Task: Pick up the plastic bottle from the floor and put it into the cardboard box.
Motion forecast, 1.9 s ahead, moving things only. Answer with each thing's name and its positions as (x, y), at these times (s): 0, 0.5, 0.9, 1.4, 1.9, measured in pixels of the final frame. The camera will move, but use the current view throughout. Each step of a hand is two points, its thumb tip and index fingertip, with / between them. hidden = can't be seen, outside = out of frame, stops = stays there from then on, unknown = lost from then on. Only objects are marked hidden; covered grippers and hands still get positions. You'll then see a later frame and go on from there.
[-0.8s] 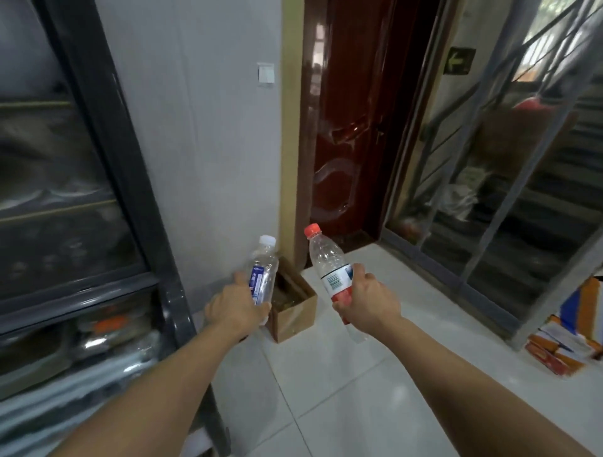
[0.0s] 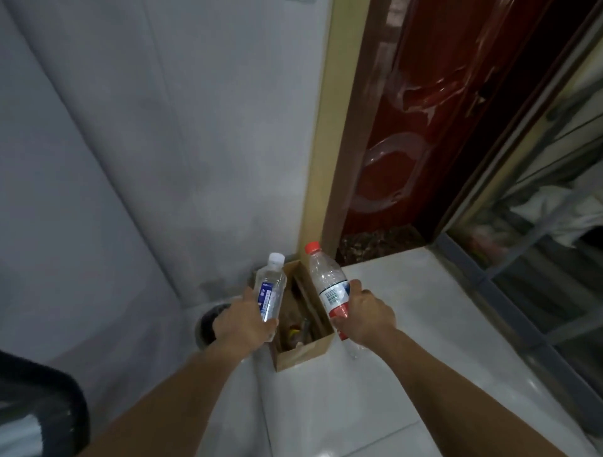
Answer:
clear plastic bottle with white cap and blue label: (269, 296) (280, 267) (284, 282) (284, 305) (283, 315)
clear plastic bottle with red cap and red-white label: (334, 297) (318, 259) (313, 279) (301, 307) (296, 313)
left hand: (277, 314)/(252, 291) (288, 273)/(269, 268) (292, 288)/(277, 284) (289, 307)/(278, 310) (288, 321)/(278, 320)
right hand: (329, 315)/(349, 283) (316, 268)/(325, 252) (309, 284)/(318, 276) (297, 313)/(305, 302) (294, 323)/(301, 307)

